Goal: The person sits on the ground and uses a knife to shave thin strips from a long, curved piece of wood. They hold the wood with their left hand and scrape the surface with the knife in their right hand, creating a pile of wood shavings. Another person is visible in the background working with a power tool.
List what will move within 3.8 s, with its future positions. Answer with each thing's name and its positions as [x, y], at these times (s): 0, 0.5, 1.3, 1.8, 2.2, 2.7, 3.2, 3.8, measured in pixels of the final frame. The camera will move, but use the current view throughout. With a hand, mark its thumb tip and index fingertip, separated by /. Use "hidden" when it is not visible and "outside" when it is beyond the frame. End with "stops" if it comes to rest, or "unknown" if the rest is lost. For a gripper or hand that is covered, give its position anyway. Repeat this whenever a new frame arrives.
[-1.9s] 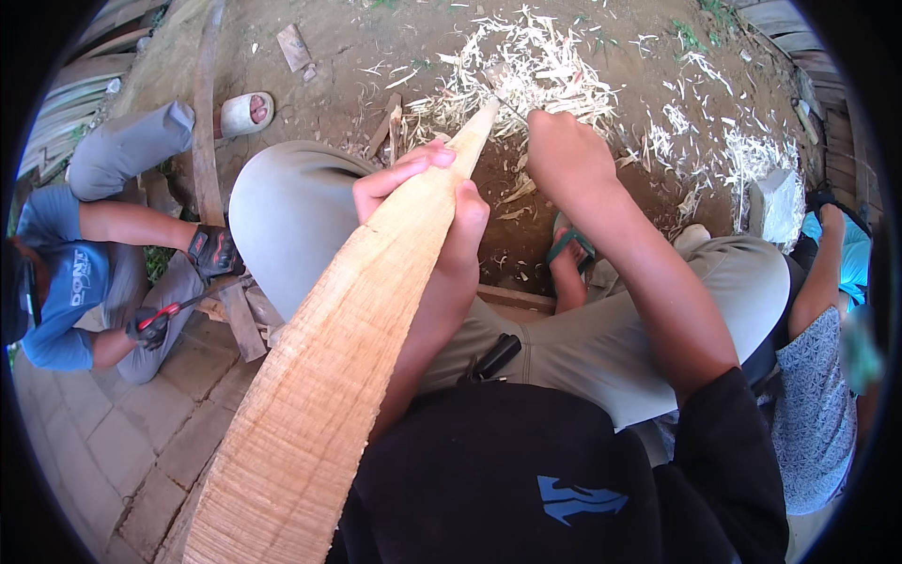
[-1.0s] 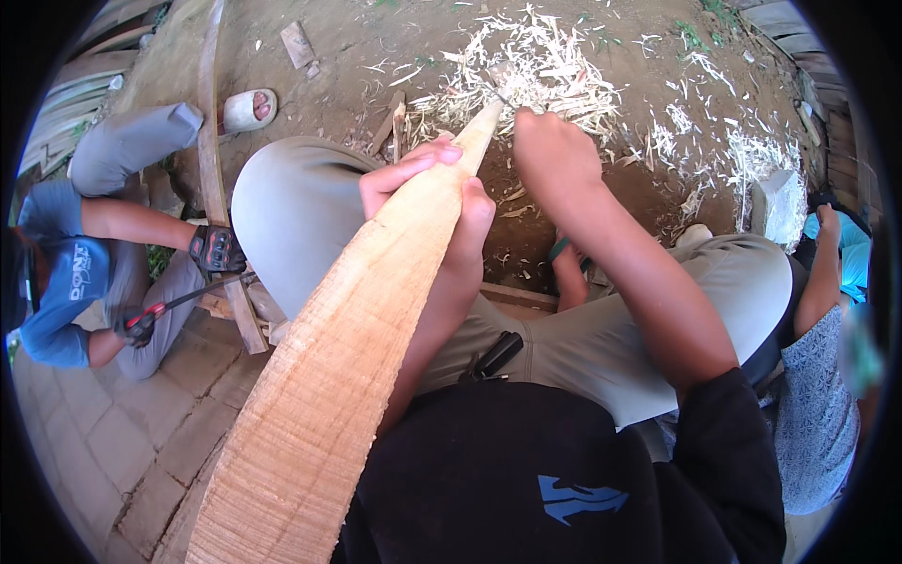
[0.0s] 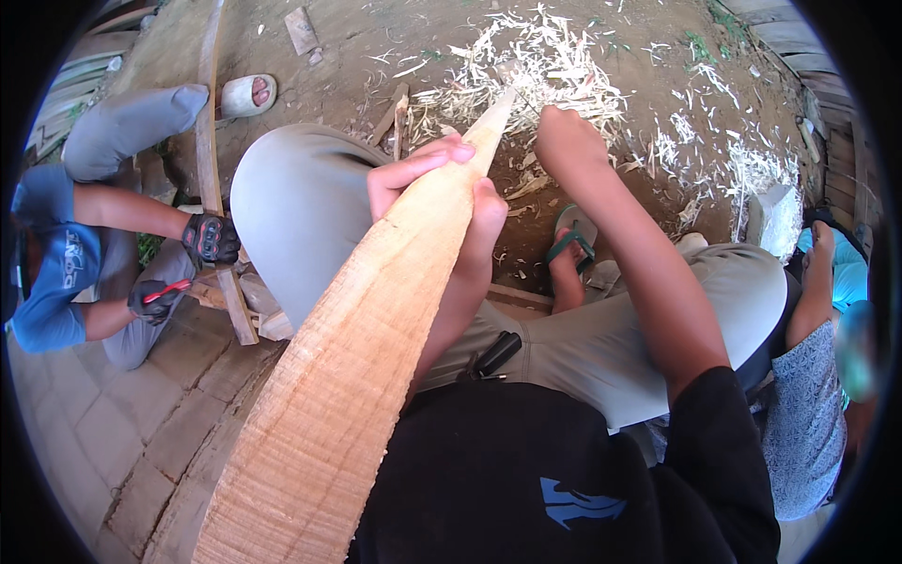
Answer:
long curved piece of wood: [361, 324] [353, 325] [399, 306] [310, 272] outside [501, 20] [485, 12] [487, 13]
wooden-handled knife: [536, 103] [546, 119] [568, 110] [565, 99] [624, 73] [577, 54] [540, 69] [528, 79]
left hand: [479, 188]/[440, 159] [481, 183]/[430, 162] [519, 278]/[359, 163] [474, 175]/[342, 70] unknown
right hand: [554, 135]/[553, 131] [563, 138]/[565, 132] [574, 124]/[577, 120] [581, 116]/[585, 111] [642, 86]/[646, 79] [591, 57]/[596, 44] [550, 72]/[558, 64] [542, 85]/[553, 91]

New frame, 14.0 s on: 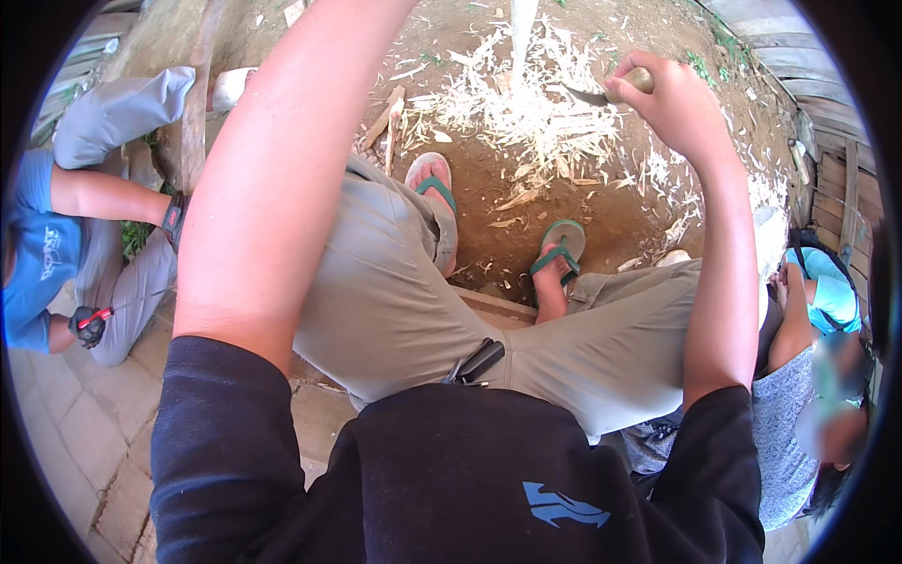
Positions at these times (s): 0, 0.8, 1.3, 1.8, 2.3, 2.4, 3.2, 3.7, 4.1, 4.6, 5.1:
long curved piece of wood: hidden [545, 20] [519, 22] [509, 9] outside outside [530, 9] [534, 16] [533, 31] [523, 26] [523, 32]
wooden-handled knife: [609, 96] [606, 120] [579, 85] [529, 86] [526, 83] [528, 75] [532, 99] [529, 100] stops
right hand: [620, 86]/[627, 80] [631, 113]/[636, 106] [588, 99]/[598, 101] [532, 99]/[539, 106] [526, 103]/[532, 108] [527, 102]/[531, 108] [535, 126]/[547, 114] [529, 119]/[537, 108] [525, 117]/[535, 101] [529, 118]/[534, 105] [522, 118]/[529, 104]

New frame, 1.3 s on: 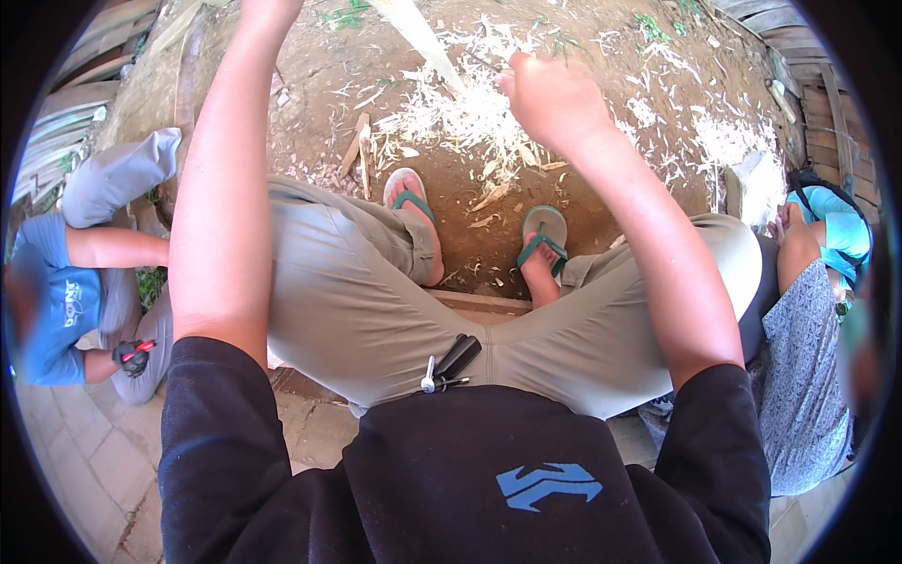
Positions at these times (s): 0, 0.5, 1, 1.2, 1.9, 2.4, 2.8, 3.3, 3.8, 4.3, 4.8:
long curved piece of wood: [416, 31] [401, 23] [384, 11] [387, 2] [409, 17] [409, 22] [414, 35] [402, 34] [409, 39] [409, 33] [416, 39]
wooden-handled knife: [499, 70] [455, 85] [452, 84] [452, 76] [466, 96] [464, 98] [461, 93] stops
right hand: [509, 80]/[524, 80] [458, 96]/[471, 101] [454, 101]/[465, 105] [455, 100]/[465, 105] [473, 121]/[485, 107] [466, 115]/[474, 104] [462, 115]/[469, 98] [466, 114]/[471, 102] [461, 117]/[468, 102] [460, 114]/[464, 98] [467, 117]/[470, 96]

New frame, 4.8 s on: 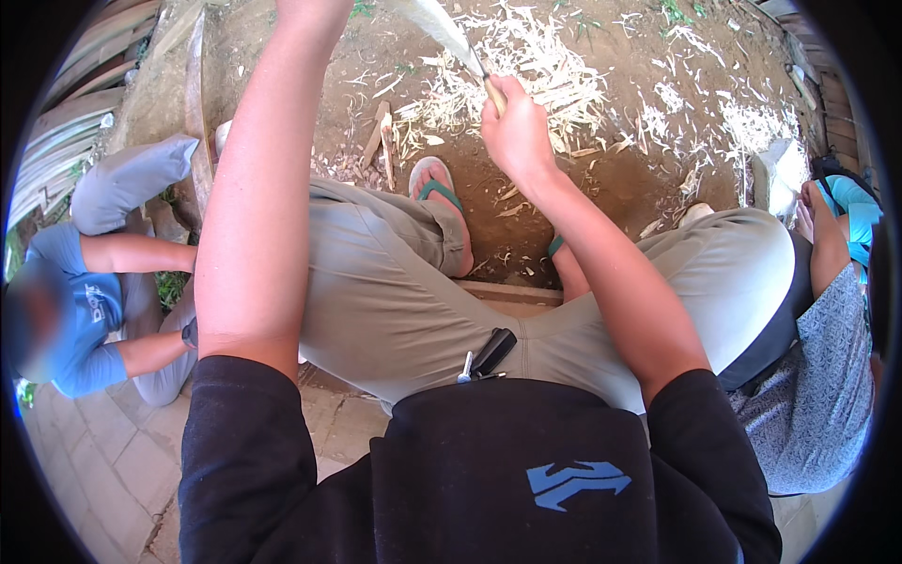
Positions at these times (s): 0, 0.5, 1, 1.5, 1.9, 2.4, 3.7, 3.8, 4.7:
long curved piece of wood: [440, 25] [433, 26] [425, 28] [429, 29] [435, 33] [434, 31] [429, 37] [435, 36] [414, 34]
wooden-handled knife: [486, 78] [478, 74] [479, 81] [493, 91] [496, 93] [483, 86] [484, 83] [493, 94] [467, 72]
right hand: [494, 105]/[496, 83] [485, 101]/[487, 81] [483, 104]/[482, 84] [497, 111]/[499, 93] [500, 112]/[502, 94] [485, 108]/[489, 89] [491, 107]/[496, 105] [497, 113]/[503, 112] [471, 92]/[475, 87]

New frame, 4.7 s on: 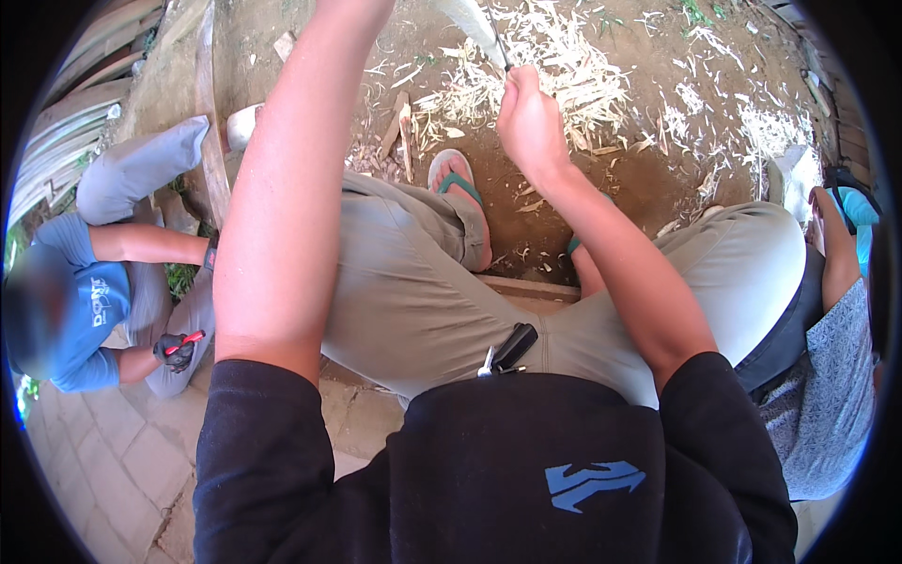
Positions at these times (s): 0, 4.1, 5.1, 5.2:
long curved piece of wood: [472, 23] hidden hidden [502, 32]
wooden-handled knife: [507, 65] [528, 73] [524, 72] [540, 78]
right hand: [510, 86]/[514, 81] [544, 80]/[550, 82] [532, 88]/[536, 93] [547, 95]/[553, 96]

